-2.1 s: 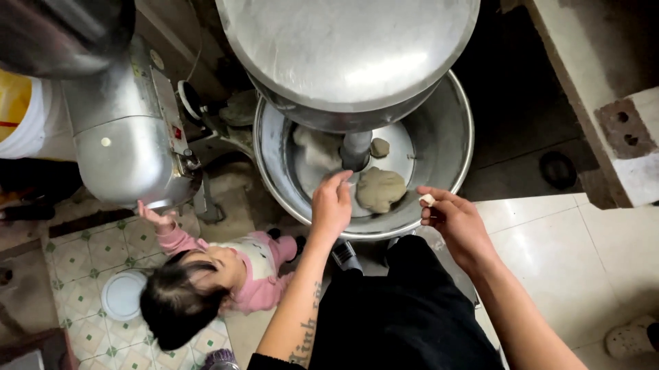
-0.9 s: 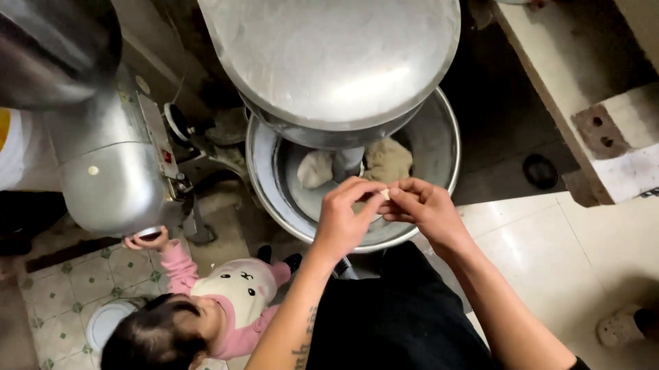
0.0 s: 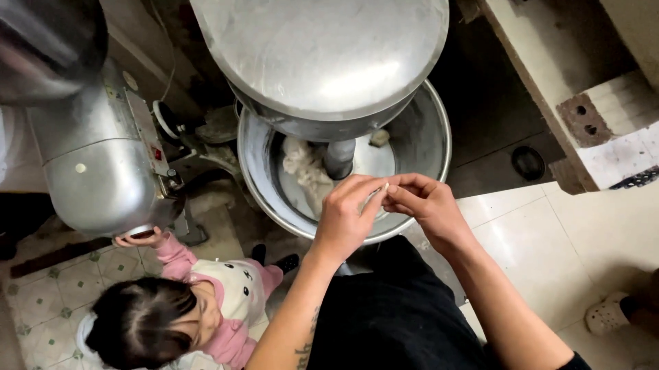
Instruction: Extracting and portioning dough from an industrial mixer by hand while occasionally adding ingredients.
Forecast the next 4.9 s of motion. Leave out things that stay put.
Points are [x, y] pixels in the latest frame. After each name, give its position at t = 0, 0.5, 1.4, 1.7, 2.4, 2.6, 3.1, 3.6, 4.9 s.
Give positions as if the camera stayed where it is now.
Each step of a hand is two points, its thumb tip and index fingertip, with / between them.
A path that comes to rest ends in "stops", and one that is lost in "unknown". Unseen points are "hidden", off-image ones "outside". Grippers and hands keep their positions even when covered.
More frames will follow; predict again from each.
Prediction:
small pale piece of dough: [386, 187] [393, 188] [401, 185] [401, 187] [406, 195] [409, 197] [446, 176] [517, 150] [524, 154]
left hand: [385, 189]/[393, 182] [387, 187]/[392, 187] [399, 187]/[399, 188] [398, 188]/[399, 189] [403, 196]/[403, 198] [410, 197]/[411, 195] [452, 178]/[457, 176] [528, 153]/[534, 150] [533, 152]/[534, 149]
right hand: [387, 189]/[385, 183] [394, 185]/[388, 185] [401, 184]/[396, 179] [404, 185]/[398, 186] [407, 191]/[401, 184] [413, 193]/[407, 182] [443, 175]/[435, 173] [511, 148]/[499, 149] [520, 154]/[506, 152]

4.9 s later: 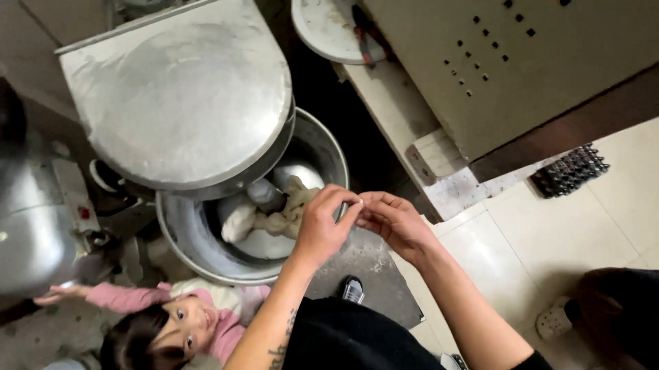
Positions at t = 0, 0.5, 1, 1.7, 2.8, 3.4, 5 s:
small pale piece of dough: [362, 202] [383, 210] [387, 212] [396, 227] [399, 257] [353, 285] hidden
left hand: [361, 203]/[359, 201] [380, 207]/[381, 207] [387, 212]/[386, 211] [396, 228]/[399, 222] [402, 265]/[406, 255] [347, 291]/[353, 288] unknown
right hand: [365, 202]/[359, 199] [384, 205]/[379, 204] [391, 209]/[385, 206] [397, 224]/[389, 219] [402, 255]/[399, 246] [358, 286]/[354, 283] [431, 255]/[417, 252]

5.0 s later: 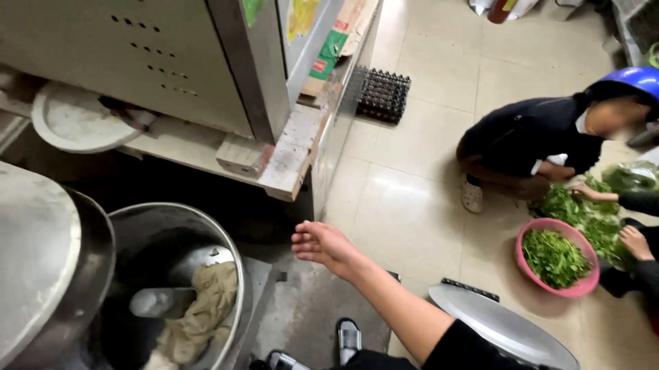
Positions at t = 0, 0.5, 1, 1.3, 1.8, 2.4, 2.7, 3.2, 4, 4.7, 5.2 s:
right hand: [305, 224]/[298, 232] [305, 218]/[298, 227] [272, 241]/[254, 240] [259, 230]/[249, 234] [250, 227]/[244, 221] [186, 305]/[177, 282] [159, 271]/[156, 251] [95, 331]/[83, 300] [180, 284]/[192, 243] [178, 296]/[193, 259] [219, 225]/[220, 215]

